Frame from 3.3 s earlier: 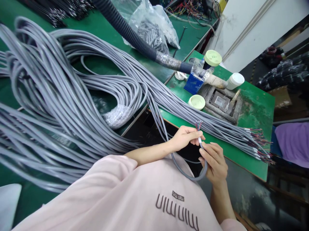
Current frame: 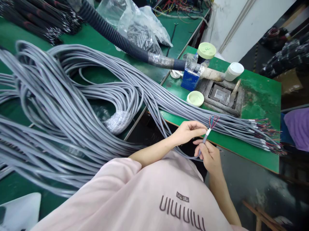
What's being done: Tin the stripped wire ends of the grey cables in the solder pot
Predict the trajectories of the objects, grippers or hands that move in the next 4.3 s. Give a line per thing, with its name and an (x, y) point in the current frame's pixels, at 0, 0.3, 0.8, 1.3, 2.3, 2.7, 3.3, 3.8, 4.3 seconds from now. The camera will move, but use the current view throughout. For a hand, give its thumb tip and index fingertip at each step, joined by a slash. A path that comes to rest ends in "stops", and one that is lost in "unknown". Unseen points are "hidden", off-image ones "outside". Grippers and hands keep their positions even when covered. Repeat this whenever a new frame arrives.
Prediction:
grey cable with stripped wire ends: (204, 141) (201, 142) (201, 141) (197, 140) (203, 148) (201, 144) (217, 129) (213, 120) (214, 121)
left hand: (208, 131)/(207, 131) (207, 126)/(204, 124) (206, 129)/(205, 128) (208, 127)/(204, 124) (214, 136)/(208, 136) (211, 130)/(205, 131) (200, 122)/(197, 123) stops
right hand: (200, 144)/(194, 145) (197, 145)/(191, 146) (198, 143)/(192, 144) (194, 142)/(190, 145) (215, 136)/(210, 132) (212, 133)/(207, 131) (217, 99)/(214, 102) (200, 94)/(202, 97) (199, 96)/(202, 98)

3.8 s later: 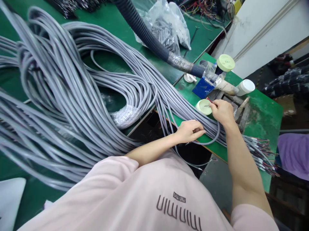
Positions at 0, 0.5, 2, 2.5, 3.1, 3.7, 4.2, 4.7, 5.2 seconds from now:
grey cable with stripped wire ends: (218, 132) (218, 132) (234, 132) (235, 133) (228, 153) (211, 155) (212, 156) (207, 161) (202, 167)
left hand: (206, 132)/(203, 133) (206, 132)/(202, 133) (201, 126)/(198, 126) (201, 126)/(198, 125) (204, 128)/(200, 128) (215, 133)/(214, 131) (217, 143)/(217, 134) (217, 155)/(215, 151) (213, 165)/(209, 165)
right hand: (211, 104)/(211, 107) (209, 106)/(210, 107) (234, 110)/(235, 111) (233, 110)/(235, 111) (236, 124)/(232, 127) (216, 144)/(212, 138) (217, 149)/(220, 140) (220, 145)/(218, 144) (242, 141)/(239, 143)

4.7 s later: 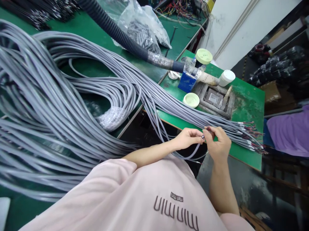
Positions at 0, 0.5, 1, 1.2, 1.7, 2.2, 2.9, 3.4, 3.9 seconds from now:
grey cable with stripped wire ends: (197, 148) (193, 155) (190, 150) (190, 145) (195, 138) (244, 118) (223, 104) (226, 103) (239, 94)
left hand: (205, 141)/(204, 139) (203, 151)/(201, 152) (197, 143)/(197, 147) (194, 135)/(195, 139) (196, 125)/(199, 125) (197, 135)/(198, 134) (194, 131)/(195, 130) stops
right hand: (207, 131)/(206, 131) (226, 125)/(224, 127) (204, 128)/(201, 128) (202, 127)/(200, 126) (197, 135)/(192, 130) unknown

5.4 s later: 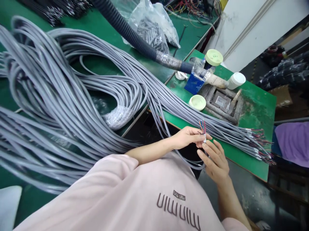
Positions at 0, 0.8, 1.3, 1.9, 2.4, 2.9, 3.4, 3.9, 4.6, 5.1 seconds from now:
grey cable with stripped wire ends: (201, 164) (197, 170) (196, 160) (197, 159) (204, 153) (219, 134) (228, 123) (228, 122) (229, 153) (238, 182)
left hand: (207, 138)/(210, 140) (206, 144)/(203, 147) (211, 146)/(207, 148) (207, 136)/(203, 134) (207, 134)/(203, 134) (199, 126)/(198, 126) (200, 124)/(200, 125) (200, 124)/(199, 125) (200, 126)/(198, 126) (197, 141)/(196, 140)
right hand: (207, 157)/(198, 152) (200, 163)/(191, 160) (198, 154)/(195, 152) (197, 151)/(194, 151) (205, 136)/(204, 135) unknown

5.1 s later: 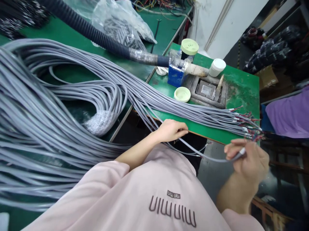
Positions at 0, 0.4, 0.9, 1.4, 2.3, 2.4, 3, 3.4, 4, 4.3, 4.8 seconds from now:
grey cable with stripped wire ends: hidden hidden hidden (225, 133) (231, 155) (231, 154) (228, 151) (228, 155) (219, 152) (206, 151) (202, 150)
left hand: (186, 131)/(186, 131) (192, 129)/(193, 125) (179, 124)/(178, 116) (190, 124)/(189, 121) (208, 131)/(221, 117) (206, 127)/(224, 112) (219, 117)/(226, 108) (218, 120)/(220, 111) (224, 140)/(221, 134) (212, 136)/(208, 134) (206, 130)/(203, 130)
right hand: (244, 140)/(231, 141) (205, 160)/(204, 161) (182, 150)/(178, 147) (213, 131)/(210, 127) (238, 152)/(227, 148) (236, 151)/(226, 148) (231, 149)/(222, 147) (230, 152)/(221, 149) (214, 153)/(205, 152) (201, 153)/(194, 152) (198, 152)/(191, 150)

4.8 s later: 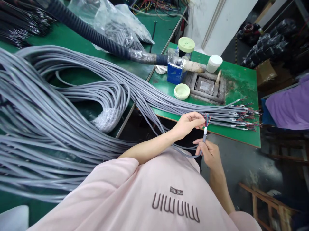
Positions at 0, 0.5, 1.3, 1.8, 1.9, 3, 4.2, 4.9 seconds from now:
grey cable with stripped wire ends: (204, 141) (204, 138) (199, 131) (199, 130) (200, 130) (202, 120) (210, 108) (216, 105)
left hand: (207, 121)/(203, 122) (207, 119)/(205, 119) (200, 109)/(197, 111) (199, 108)/(196, 111) (200, 109)/(196, 112) (198, 107)/(197, 109) (186, 109)/(189, 107) (186, 109)/(189, 107)
right hand: (200, 143)/(193, 142) (200, 141)/(193, 142) (196, 132)/(190, 133) (196, 132)/(190, 134) (196, 132)/(191, 131) (201, 101)/(201, 103) (197, 82)/(197, 83) (213, 85)/(213, 85)

